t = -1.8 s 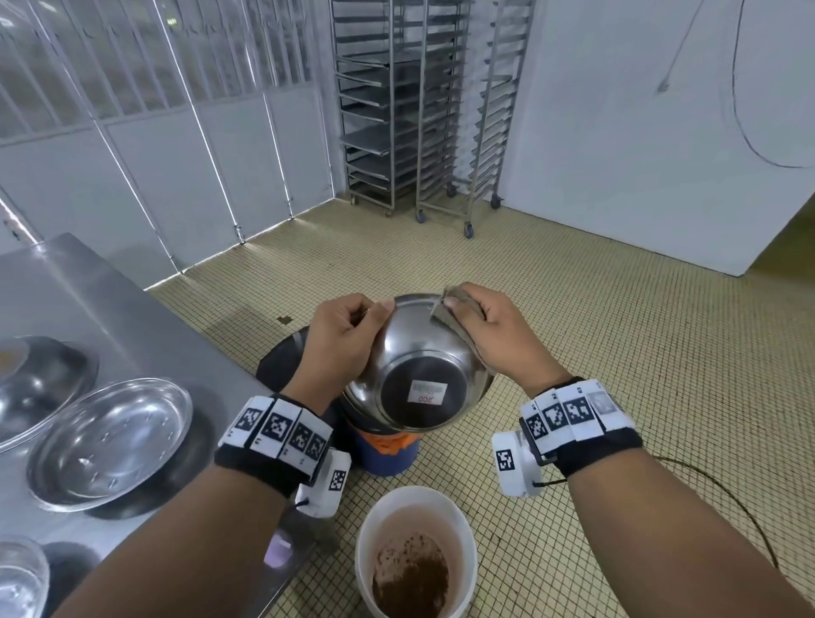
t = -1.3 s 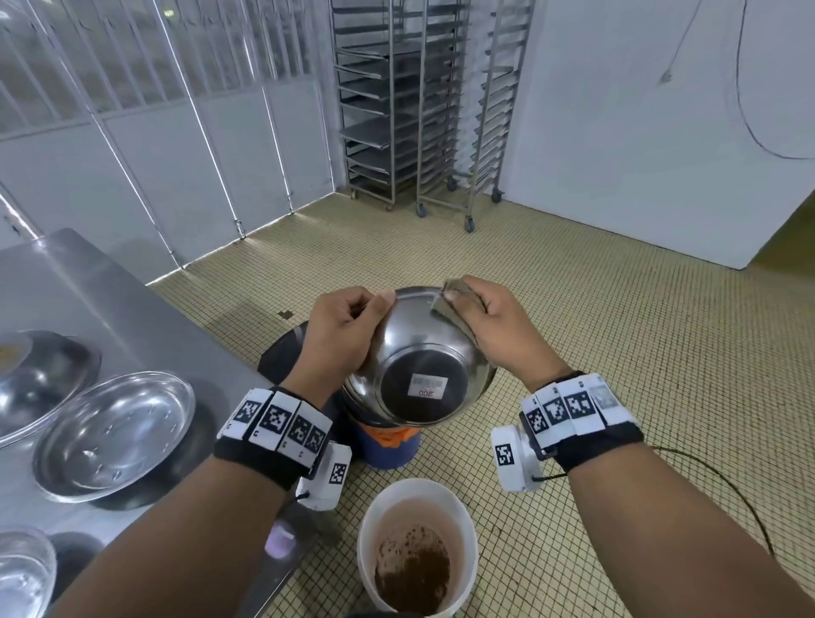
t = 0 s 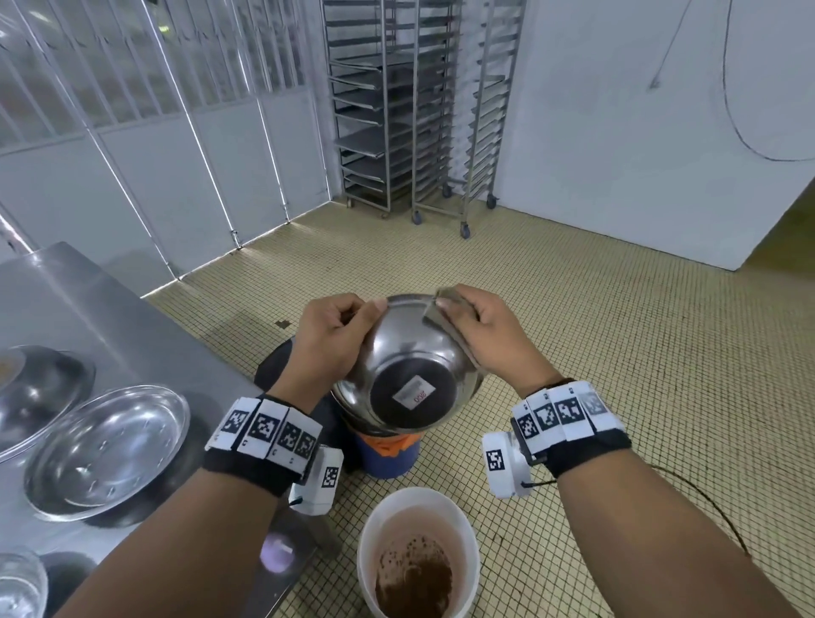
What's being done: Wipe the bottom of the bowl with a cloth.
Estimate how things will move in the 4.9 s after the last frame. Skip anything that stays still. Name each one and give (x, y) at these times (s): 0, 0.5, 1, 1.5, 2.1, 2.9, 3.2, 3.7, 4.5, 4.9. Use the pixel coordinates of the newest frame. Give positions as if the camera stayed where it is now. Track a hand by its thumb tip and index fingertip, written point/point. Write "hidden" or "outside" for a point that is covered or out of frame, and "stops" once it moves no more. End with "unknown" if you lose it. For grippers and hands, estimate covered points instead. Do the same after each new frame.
grey-brown cloth: (444, 312) (466, 330) (459, 330) (439, 316) (451, 335) (440, 316) (432, 319) (427, 319) (427, 330) (426, 334)
left hand: (377, 297)/(369, 328) (360, 293)/(355, 328) (366, 296)/(354, 331) (380, 310)/(369, 340) (365, 298)/(357, 325) (370, 301)/(367, 324) (377, 304)/(372, 325) (378, 306)/(373, 328) (376, 319)/(372, 343) (372, 315)/(370, 336)
right hand: (439, 296)/(429, 307) (456, 299)/(435, 311) (448, 299)/(433, 316) (433, 300)/(430, 320) (444, 309)/(432, 328) (439, 302)/(429, 312) (431, 305)/(424, 316) (427, 303)/(423, 314) (423, 315)/(420, 305) (431, 313)/(421, 319)

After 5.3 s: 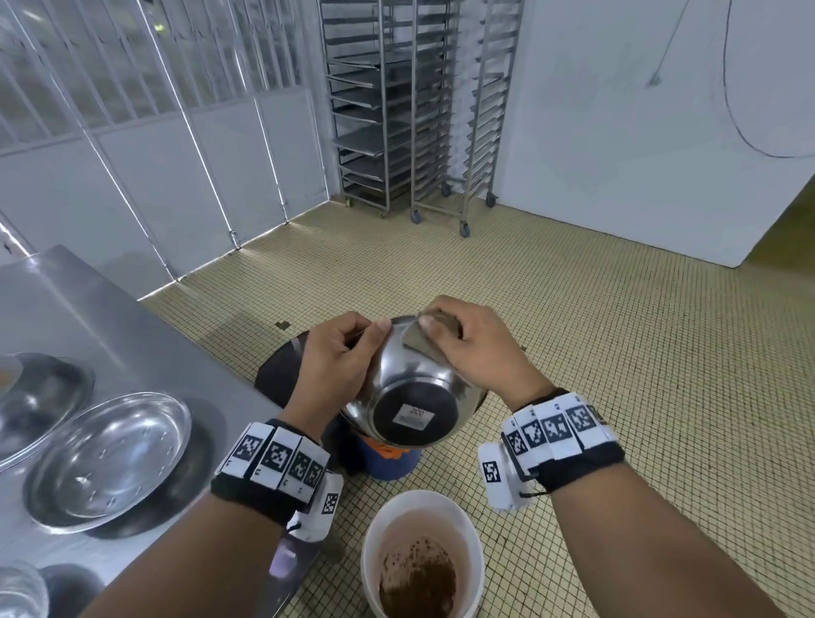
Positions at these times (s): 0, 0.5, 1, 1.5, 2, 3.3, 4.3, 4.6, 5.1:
stainless steel bowl with sticker: (413, 382) (415, 390) (410, 381) (410, 368) (414, 380) (412, 379) (400, 346) (407, 381) (408, 377)
grey-brown cloth: (427, 335) (430, 342) (435, 334) (455, 334) (436, 331) (435, 332) (463, 339) (419, 334) (426, 326)
left hand: (380, 321)/(377, 343) (395, 326)/(386, 349) (385, 314)/(380, 340) (367, 304)/(364, 335) (399, 311)/(387, 337) (390, 311)/(385, 336) (346, 293)/(344, 332) (393, 320)/(384, 344) (379, 309)/(374, 336)
right hand: (421, 315)/(418, 325) (423, 323)/(421, 335) (434, 312)/(428, 324) (454, 302)/(444, 322) (430, 311)/(425, 323) (431, 313)/(427, 326) (465, 302)/(443, 325) (420, 314)/(418, 328) (422, 307)/(418, 312)

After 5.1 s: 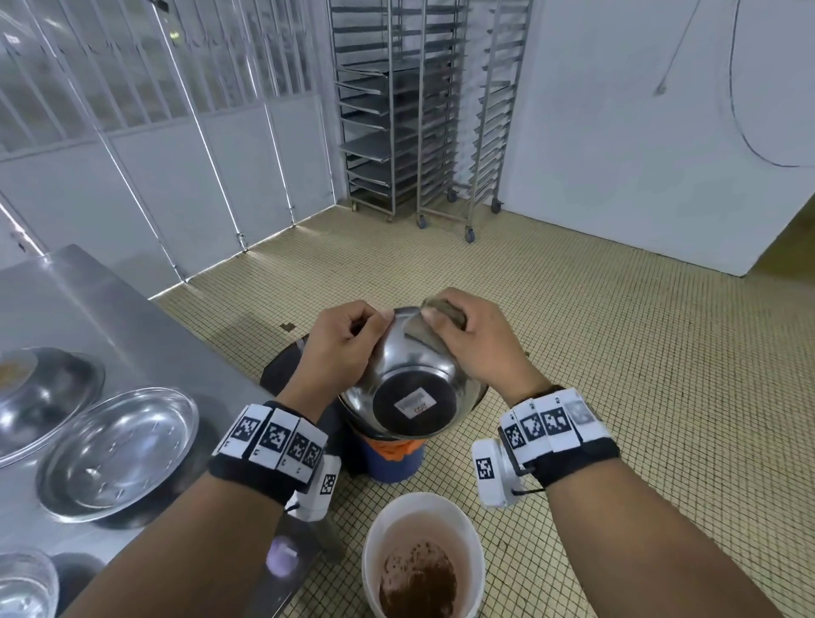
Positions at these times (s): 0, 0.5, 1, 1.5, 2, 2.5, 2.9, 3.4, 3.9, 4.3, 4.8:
stainless steel bowl with sticker: (411, 375) (416, 355) (414, 355) (418, 360) (416, 349) (412, 333) (401, 348) (411, 365) (415, 356) (419, 354) (397, 353)
grey-brown cloth: (430, 325) (449, 310) (450, 309) (446, 312) (453, 306) (445, 318) (422, 352) (386, 369) (395, 375) (426, 328) (394, 390)
left hand: (385, 308)/(379, 335) (376, 295)/(372, 326) (375, 295)/(363, 332) (380, 299)/(369, 335) (373, 291)/(364, 330) (360, 280)/(383, 318) (360, 344)/(374, 326) (360, 358)/(375, 332) (367, 323)/(381, 317) (377, 318)/(394, 313) (352, 322)/(369, 314)
right hand: (427, 307)/(422, 312) (450, 287)/(455, 316) (450, 288)/(444, 309) (445, 289)/(439, 304) (454, 281)/(454, 308) (449, 290)/(444, 310) (425, 309)/(416, 326) (405, 387)/(390, 345) (410, 397)/(383, 385) (429, 358)/(418, 327) (416, 408)/(400, 410)

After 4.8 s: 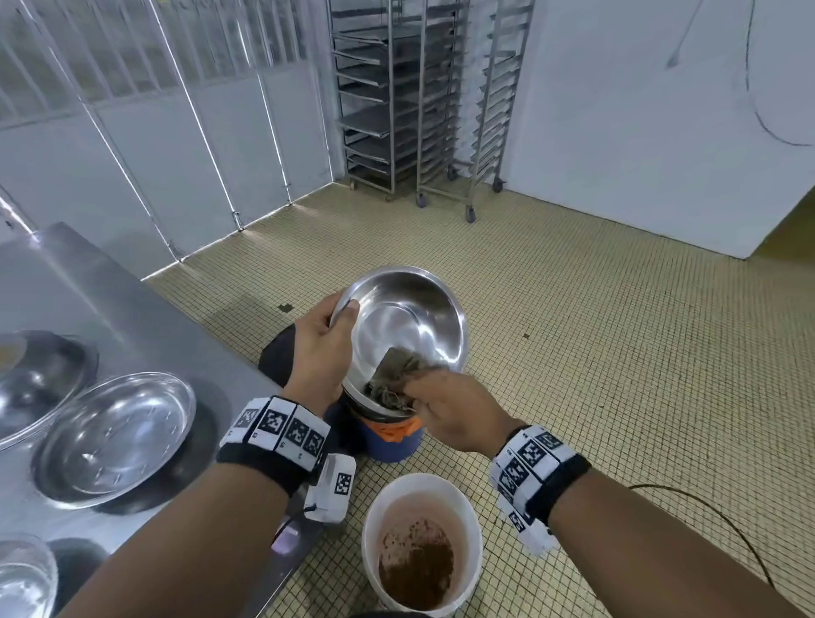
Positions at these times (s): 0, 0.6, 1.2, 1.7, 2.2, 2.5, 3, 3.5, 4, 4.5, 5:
stainless steel bowl with sticker: (400, 339) (395, 349) (405, 375) (407, 381) (414, 392) (411, 380) (413, 383) (415, 369) (406, 357) (408, 354) (417, 356)
grey-brown cloth: (396, 377) (443, 317) (451, 239) (453, 299) (449, 314) (419, 322) (441, 344) (449, 341) (443, 326) (447, 330) (445, 315)
left hand: (353, 307)/(370, 298) (356, 305)/(375, 293) (368, 326)/(382, 316) (369, 330)/(384, 319) (378, 337)/(394, 326) (371, 329)/(385, 322) (383, 325)/(396, 319) (377, 318)/(392, 309) (365, 308)/(372, 309) stops
right hand: (419, 395)/(402, 397) (454, 318)/(446, 303) (461, 231)/(457, 219) (457, 279)/(467, 283) (436, 302)/(438, 293) (420, 317)/(426, 288) (425, 324)/(430, 317) (438, 321)/(439, 313) (435, 307)/(434, 296) (439, 307)/(442, 300) (431, 299)/(443, 290)

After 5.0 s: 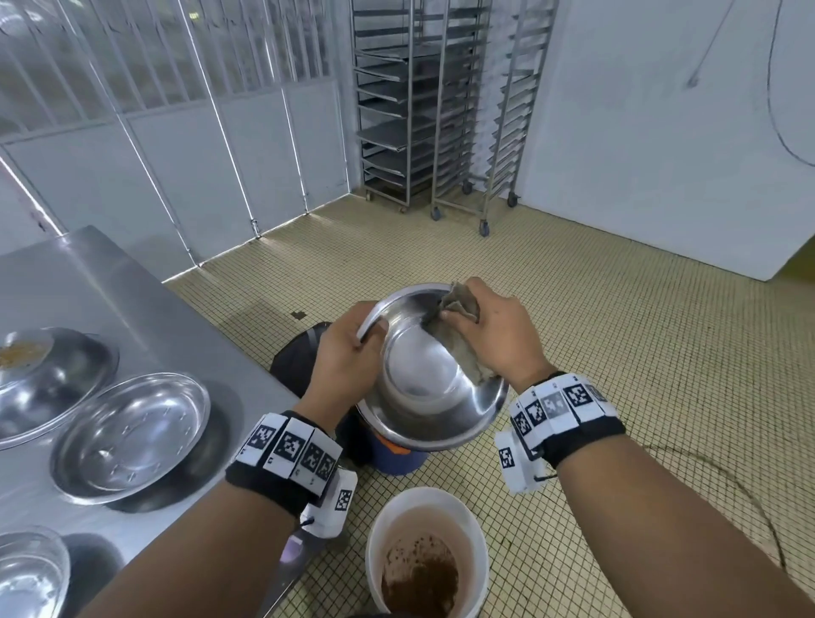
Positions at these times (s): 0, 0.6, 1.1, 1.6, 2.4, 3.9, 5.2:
stainless steel bowl with sticker: (430, 367) (421, 374) (432, 375) (412, 362) (406, 356) (407, 369) (414, 370)
grey-brown cloth: (460, 327) (461, 339) (461, 332) (460, 353) (455, 357) (454, 360) (458, 341)
left hand: (382, 318)/(392, 316) (391, 317)/(402, 313) (391, 317)/(403, 328) (376, 308)/(386, 301) (354, 325)/(368, 326) (353, 332)/(368, 322) (363, 327)/(379, 322)
right hand: (447, 311)/(459, 303) (450, 321)/(446, 311) (444, 311)/(452, 310) (462, 321)/(465, 326) (462, 331)/(462, 329) (449, 324)/(459, 327) (443, 312)/(452, 311)

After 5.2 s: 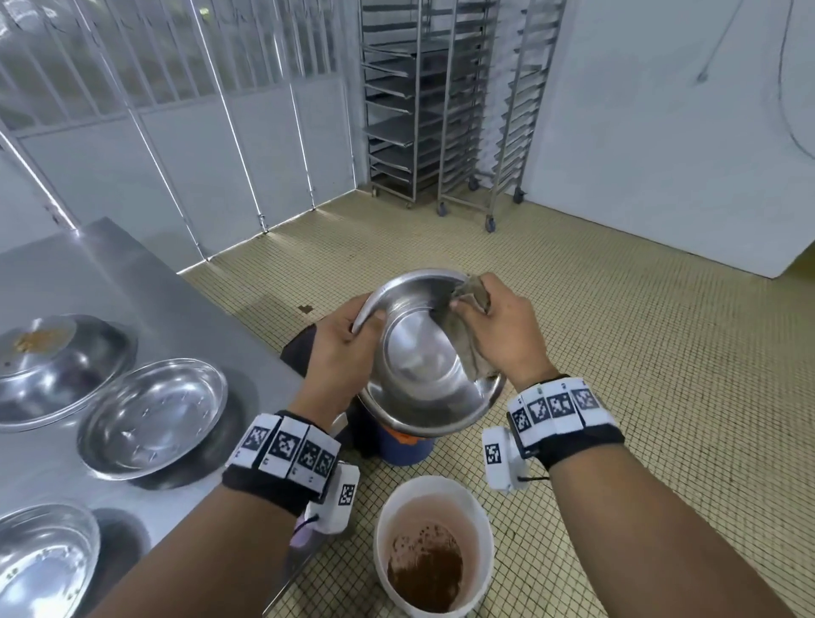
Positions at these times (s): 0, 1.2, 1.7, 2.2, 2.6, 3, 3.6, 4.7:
stainless steel bowl with sticker: (428, 353) (424, 345) (413, 356) (418, 347) (411, 330) (418, 338) (420, 334) (431, 348)
grey-brown cloth: (470, 326) (464, 323) (457, 335) (461, 326) (458, 345) (464, 314) (471, 326) (472, 313)
left hand: (380, 311)/(395, 306) (377, 308)/(392, 303) (373, 305)/(388, 294) (365, 310)/(382, 302) (359, 303)/(368, 301) (370, 292)/(386, 282) (373, 298)/(387, 291) (384, 294)/(401, 283)
right hand: (456, 297)/(465, 297) (456, 296)/(467, 295) (452, 314)/(448, 298) (452, 299)/(463, 294) (465, 320)/(468, 313) (464, 292)/(469, 280) (468, 308)/(477, 302) (463, 296)/(463, 283)

